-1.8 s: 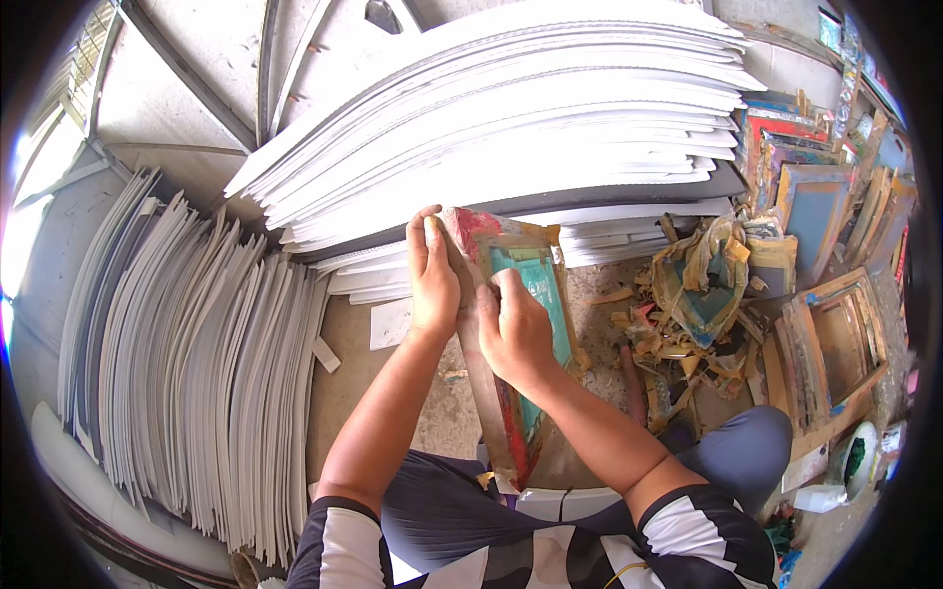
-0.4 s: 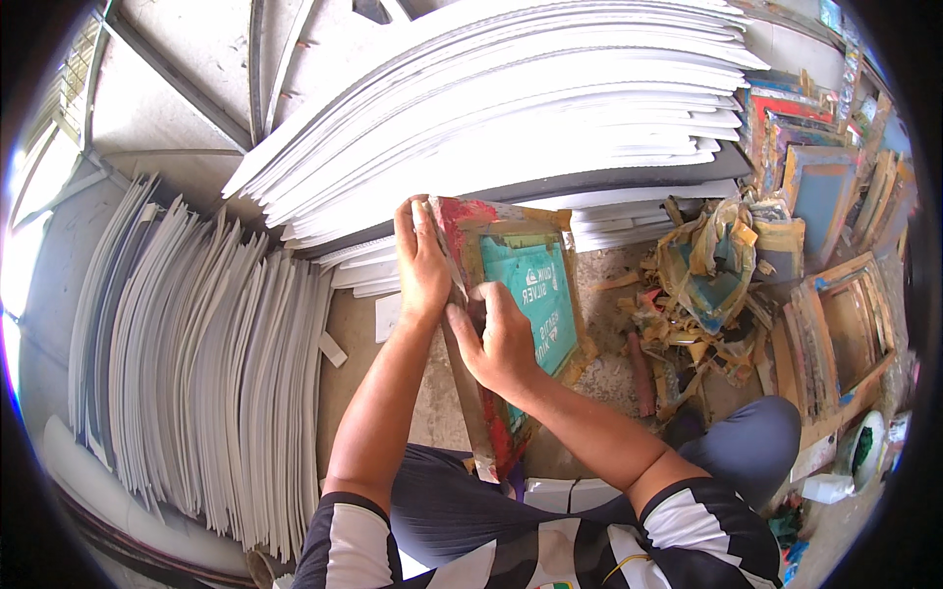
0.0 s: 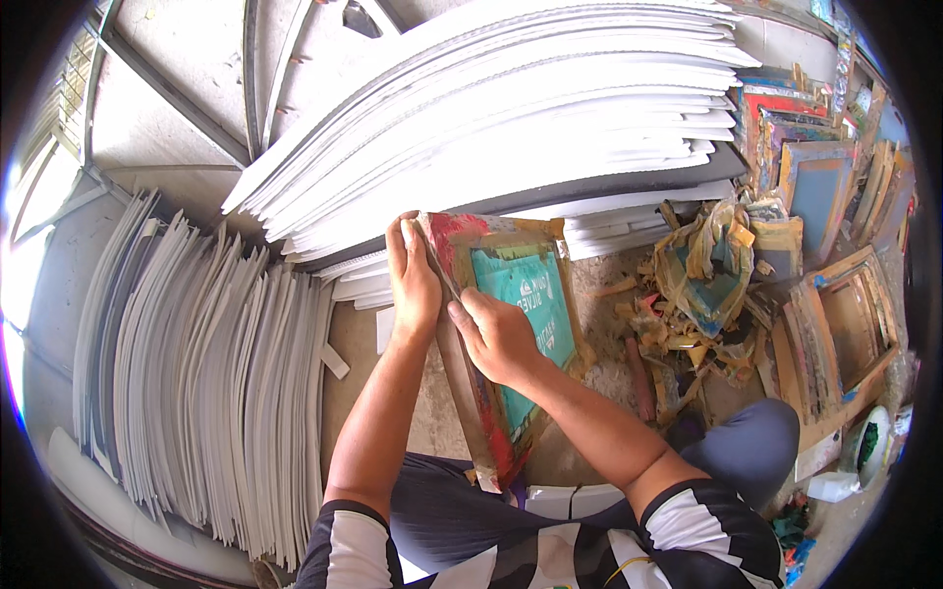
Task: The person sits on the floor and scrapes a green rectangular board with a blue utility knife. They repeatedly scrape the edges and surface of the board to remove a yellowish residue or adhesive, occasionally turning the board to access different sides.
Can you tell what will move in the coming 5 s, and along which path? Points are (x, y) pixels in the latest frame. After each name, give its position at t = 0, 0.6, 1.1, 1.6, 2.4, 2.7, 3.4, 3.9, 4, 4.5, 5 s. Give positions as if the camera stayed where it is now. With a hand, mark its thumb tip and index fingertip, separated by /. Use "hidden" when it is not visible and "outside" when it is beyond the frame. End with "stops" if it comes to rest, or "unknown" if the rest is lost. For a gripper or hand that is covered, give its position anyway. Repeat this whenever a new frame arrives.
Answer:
wooden screen frame with green mesh: (504, 336) (516, 337) (510, 339) (505, 343) (487, 330) (475, 333) (467, 348) (481, 345) (484, 342) (517, 289) (494, 301)
left hand: (409, 228)/(419, 214) (429, 229)/(441, 210) (399, 259)/(417, 240) (390, 343)/(396, 301) (374, 386)/(378, 356) (362, 386)/(363, 367) (393, 345)/(391, 349) (503, 280)/(478, 296) (503, 278)/(479, 294) (444, 243)/(462, 253) (415, 244)/(438, 252)
right hand: (451, 311)/(469, 312) (453, 258)/(474, 268) (541, 246)/(542, 258) (587, 224)/(593, 246) (565, 242)/(601, 247) (560, 261)/(564, 247) (536, 281)/(534, 290) (522, 282)/(524, 287) (524, 279)/(529, 280) (490, 246)/(504, 245) (463, 281)/(468, 276)

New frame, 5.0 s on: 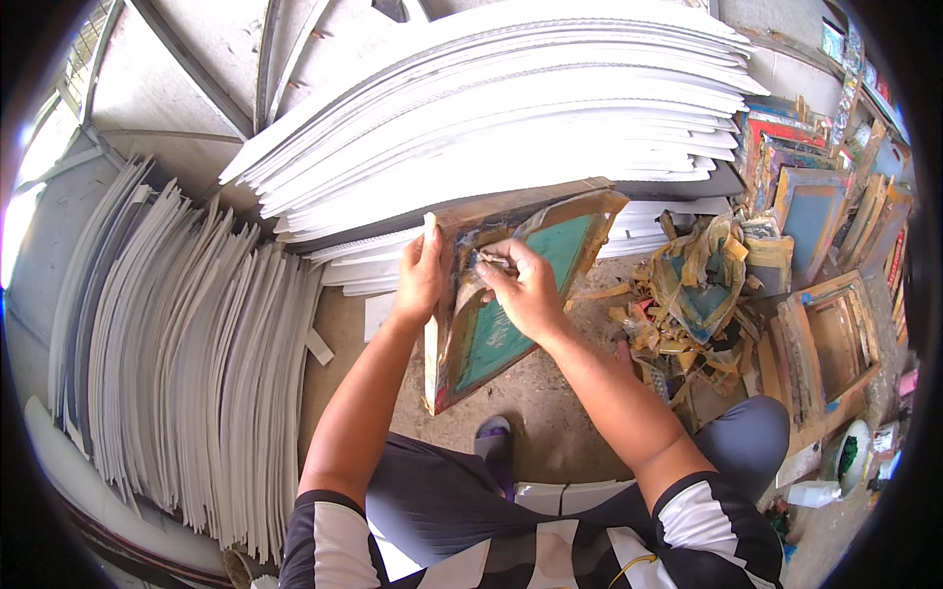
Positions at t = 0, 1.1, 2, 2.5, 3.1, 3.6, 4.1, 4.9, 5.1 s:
blue utility knife: hidden hidden hidden hidden hidden hidden hidden (617, 314) (598, 270)
left hand: (433, 224)/(453, 236) (422, 237)/(449, 244) (422, 231)/(446, 241) (408, 208)/(430, 215) (421, 206)/(430, 208) (419, 211)/(438, 218) (424, 215)/(437, 218) (429, 211)/(448, 222) (416, 215)/(444, 228)
right hand: (481, 264)/(484, 261) (477, 257)/(483, 253) (478, 288)/(482, 268) (548, 328)/(554, 321) (656, 375)/(659, 365) (651, 390)/(652, 395) (647, 389)/(658, 388) (618, 290)/(619, 287) (591, 273)/(595, 259)

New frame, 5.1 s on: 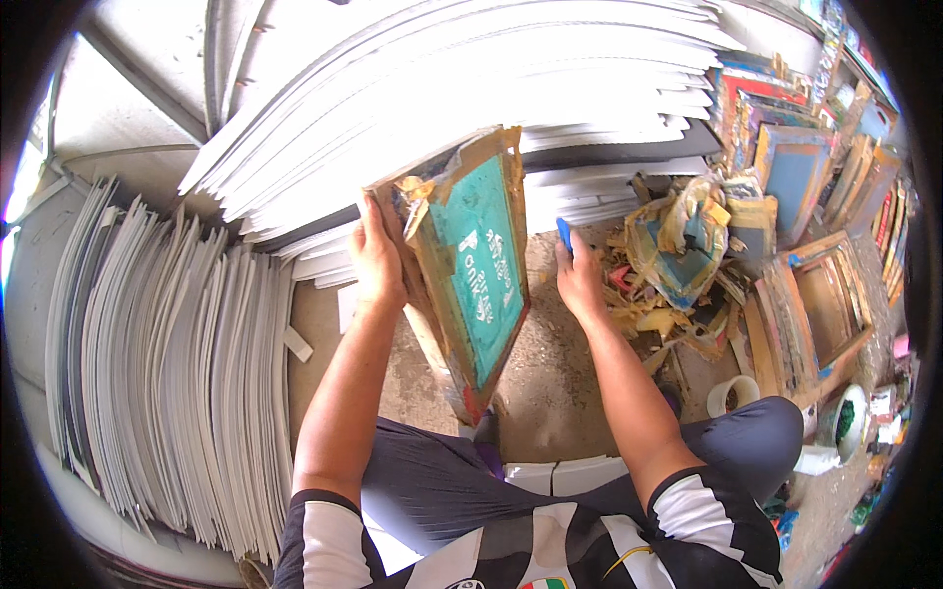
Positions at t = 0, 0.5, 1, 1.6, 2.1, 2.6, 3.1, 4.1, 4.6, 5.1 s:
blue utility knife: (566, 240) (441, 273) (433, 260) (426, 271) (432, 273) (435, 268) (431, 267) (435, 264) (433, 268) (465, 228)
left hand: (361, 199)/(394, 209) (371, 200)/(397, 200) (396, 205)/(400, 207) (377, 205)/(389, 214) (379, 205)/(386, 230) (379, 203)/(393, 218) (377, 205)/(391, 208) (382, 201)/(401, 211) (376, 200)/(392, 205) (390, 199)/(408, 208)
right hand: (558, 243)/(563, 228) (427, 292)/(420, 258) (430, 288)/(431, 243) (434, 307)/(430, 241) (438, 300)/(433, 254) (440, 288)/(436, 246) (448, 295)/(433, 250) (447, 284)/(440, 244) (449, 286)/(436, 252) (421, 252)/(451, 237)

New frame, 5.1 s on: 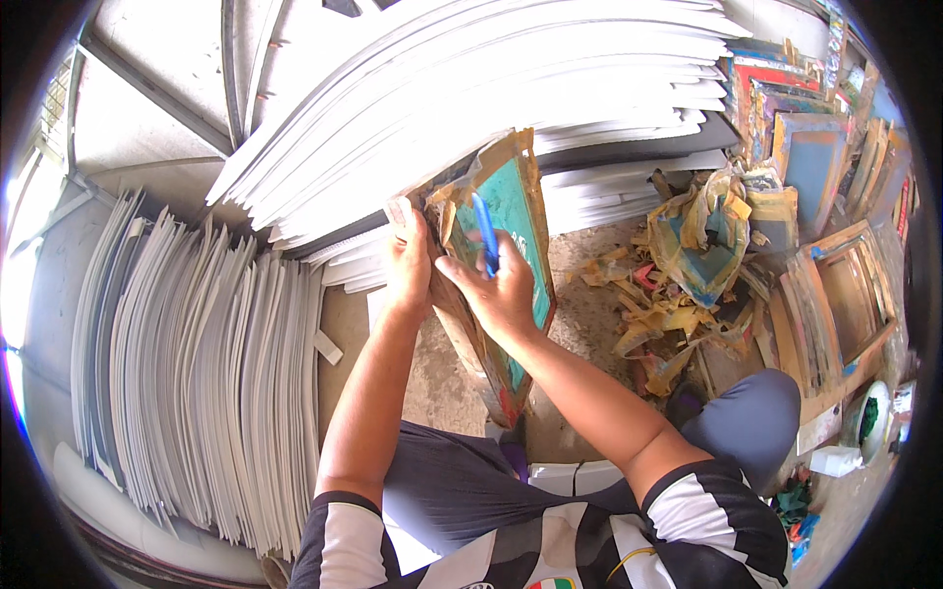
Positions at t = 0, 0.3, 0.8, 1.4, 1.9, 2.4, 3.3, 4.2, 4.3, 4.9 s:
blue utility knife: (486, 236) (489, 217) (505, 197) (524, 208) (549, 181) (546, 170) (563, 171) (622, 332) (614, 340) (626, 371)
left hand: (412, 210)/(430, 218) (417, 212)/(439, 210) (429, 210)/(445, 211) (433, 210)/(443, 208) (398, 207)/(425, 210) (402, 210)/(432, 212) (398, 221)/(422, 208) (385, 224)/(414, 212) (383, 226)/(409, 211) (399, 224)/(420, 215)
right hand: (443, 260)/(473, 245) (456, 241)/(467, 243) (472, 233)/(478, 231) (473, 225)/(465, 218) (497, 216)/(494, 231) (474, 233)/(486, 217) (478, 216)/(488, 223) (629, 357)/(629, 330) (622, 362)/(620, 339) (573, 341)/(573, 329)

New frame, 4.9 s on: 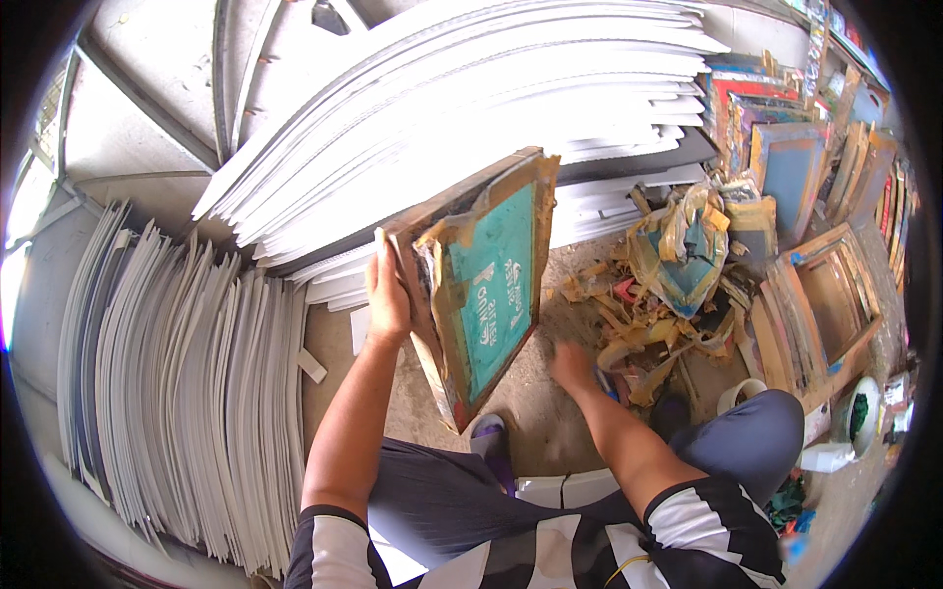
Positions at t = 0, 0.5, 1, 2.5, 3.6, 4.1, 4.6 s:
left hand: (379, 246)/(399, 237) (391, 255)/(411, 247) (386, 252)/(404, 244) (414, 229)/(420, 247) (391, 220)/(421, 226) (391, 214)/(423, 237) (372, 229)/(409, 230)
right hand: (553, 357)/(553, 345) (452, 271)/(437, 246) (451, 277)/(455, 271) (467, 267)/(488, 278) (470, 277)/(475, 287) (479, 258)/(479, 275) (464, 274)/(469, 275)

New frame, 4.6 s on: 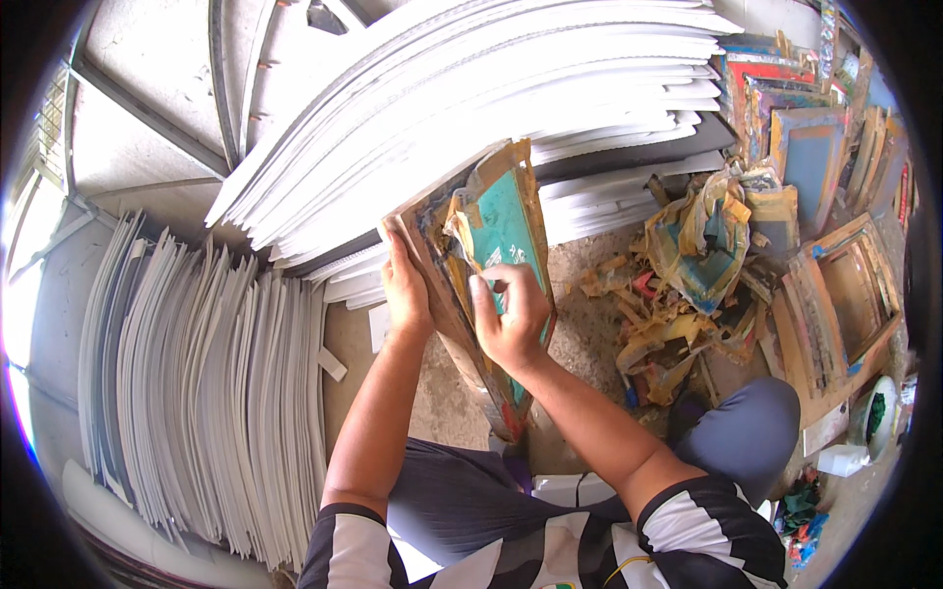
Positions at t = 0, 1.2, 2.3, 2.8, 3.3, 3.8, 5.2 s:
left hand: (382, 232)/(421, 230) (390, 236)/(424, 228) (391, 234)/(423, 220) (381, 235)/(413, 225) (378, 233)/(405, 223) (385, 242)/(414, 221) (401, 246)/(429, 235)
right hand: (477, 277)/(482, 278) (457, 277)/(456, 263) (471, 263)/(462, 256) (458, 263)/(454, 257) (458, 268)/(456, 253) (454, 243)/(453, 221) (466, 223)/(473, 223)

